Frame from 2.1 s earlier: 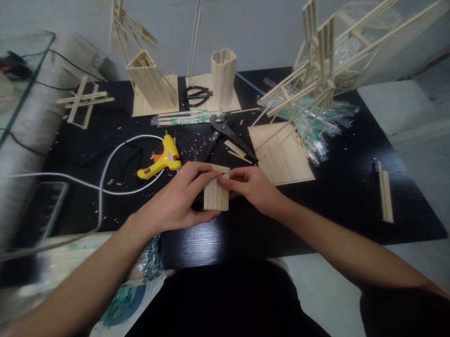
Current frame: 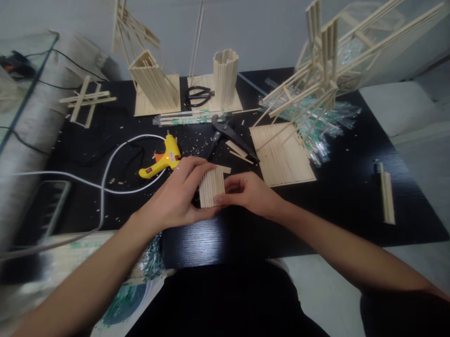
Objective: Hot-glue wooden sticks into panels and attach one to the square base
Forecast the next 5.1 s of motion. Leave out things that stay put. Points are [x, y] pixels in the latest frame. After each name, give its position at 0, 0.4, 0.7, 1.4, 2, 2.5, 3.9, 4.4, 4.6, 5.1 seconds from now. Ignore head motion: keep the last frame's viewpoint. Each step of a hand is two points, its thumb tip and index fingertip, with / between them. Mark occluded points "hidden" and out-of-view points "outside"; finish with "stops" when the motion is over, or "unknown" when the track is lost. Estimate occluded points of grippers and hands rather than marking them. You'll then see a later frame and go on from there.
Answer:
left hand: [218, 204]/[219, 167] [216, 203]/[219, 167] [216, 205]/[219, 170] [217, 205]/[221, 170] [217, 204]/[217, 169] [214, 200]/[217, 161] [213, 198]/[213, 160] [217, 202]/[208, 163] [220, 210]/[213, 169] [212, 186]/[209, 178]
right hand: [212, 207]/[216, 197] [213, 208]/[213, 191] [213, 195]/[215, 187] [211, 211]/[212, 192] [214, 193]/[220, 178] [215, 202]/[217, 187] [220, 194]/[221, 197] [225, 171]/[226, 166] [216, 191]/[214, 180] [216, 190]/[219, 182]

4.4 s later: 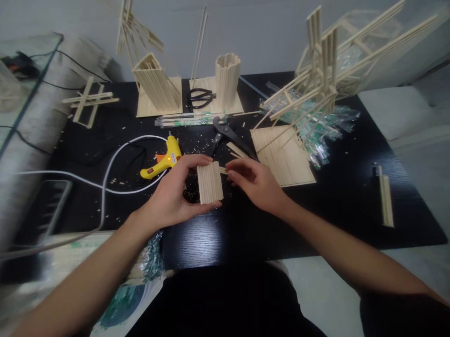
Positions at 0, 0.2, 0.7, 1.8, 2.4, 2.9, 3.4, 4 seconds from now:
small wooden stick panel: [210, 183] [214, 187] [217, 182] [214, 179] [214, 191] [215, 194] stops
narrow wooden stick strip: [237, 150] [237, 150] [237, 150] [237, 150] [231, 160] [233, 169] [240, 169] [231, 169]
left hand: [217, 203]/[209, 164] [221, 211]/[214, 170] [213, 187]/[210, 179] [210, 181]/[204, 182] [210, 187]/[209, 178] [209, 186]/[208, 183] [209, 186]/[210, 182] [207, 179]/[209, 183]
right hand: [226, 173]/[227, 168] [218, 193]/[215, 181] [217, 191]/[220, 183] [221, 184]/[225, 171] [237, 169]/[231, 165] [238, 171]/[229, 168] [242, 168]/[240, 169] [229, 167]/[230, 152]

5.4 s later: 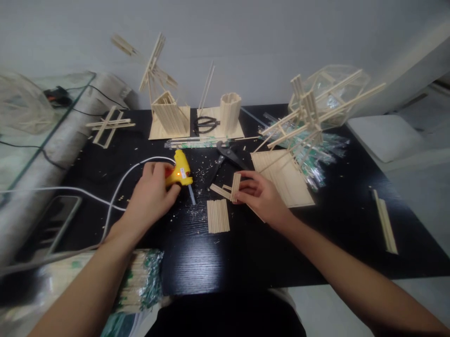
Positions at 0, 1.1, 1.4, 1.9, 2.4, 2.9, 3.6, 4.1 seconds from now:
yellow hot glue gun: [179, 171] [193, 182] [195, 184] [197, 187] [202, 192] stops
narrow wooden stick strip: [221, 192] [221, 192] [221, 192] [221, 192] [230, 189] [233, 199] [227, 210] [229, 210]
narrow wooden stick strip: [236, 187] [231, 214] [230, 214] [227, 215] stops
left hand: [175, 183]/[172, 170] [196, 190]/[190, 183] [199, 192]/[192, 186] [199, 194]/[194, 189] [210, 205]/[195, 195] [209, 204]/[197, 197] [210, 205]/[198, 200] [208, 208]/[198, 200]
right hand: [233, 193]/[236, 175] [230, 221]/[232, 206] [229, 223]/[230, 206] [225, 218]/[226, 204] [232, 199]/[230, 199] [241, 200]/[234, 200] [230, 220]/[220, 203] [228, 220]/[224, 202]

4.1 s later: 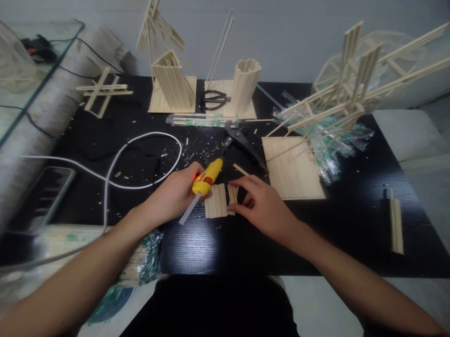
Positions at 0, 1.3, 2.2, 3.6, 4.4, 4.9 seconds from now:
yellow hot glue gun: [207, 178] [207, 177] [206, 180] [204, 177] [199, 170] [184, 162]
narrow wooden stick strip: [232, 196] [230, 202] [236, 196] [225, 201] [225, 202] [227, 192]
left hand: [210, 192]/[201, 183] [209, 191]/[201, 183] [214, 194]/[201, 186] [210, 188]/[197, 183] [208, 179]/[194, 179] [192, 164]/[190, 182]
right hand: [231, 206]/[228, 187] [226, 209]/[225, 187] [229, 200]/[234, 195] [225, 219]/[219, 193] [229, 217]/[221, 194] [226, 209]/[232, 180]

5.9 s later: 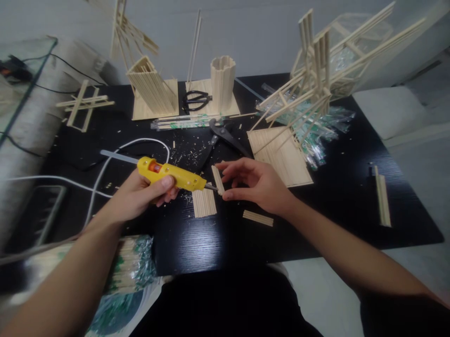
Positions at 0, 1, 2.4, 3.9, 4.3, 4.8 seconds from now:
yellow hot glue gun: [172, 175] [166, 163] [162, 170] stops
narrow wooden stick strip: [218, 180] [218, 182] [219, 199] stops
left hand: [173, 179]/[173, 194] [172, 163]/[165, 185] [207, 213]/[210, 193] [207, 212]/[211, 197] stops
right hand: [223, 201]/[226, 177] [224, 204]/[227, 183] [222, 215]/[219, 198] [220, 212]/[217, 201] stops

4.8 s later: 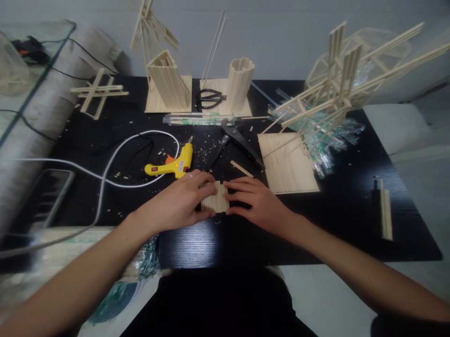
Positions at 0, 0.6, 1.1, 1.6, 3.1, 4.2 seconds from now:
small wooden stick panel: [214, 198] [215, 197] [214, 193] [205, 164] [200, 160] [199, 159]
narrow wooden stick strip: [225, 198] [225, 197] [224, 192] [215, 156] [211, 151] [211, 151]
narrow wooden stick strip: hidden hidden [256, 217] [243, 203] hidden hidden
left hand: [211, 208]/[216, 195] [211, 208]/[217, 189] [209, 207]/[216, 180] [205, 180]/[196, 157] [204, 177]/[193, 157] [204, 176]/[193, 155]
right hand: [227, 211]/[223, 201] [228, 212]/[224, 195] [255, 221]/[253, 218] [235, 204]/[241, 212] [238, 198]/[236, 202] [237, 189]/[238, 191]

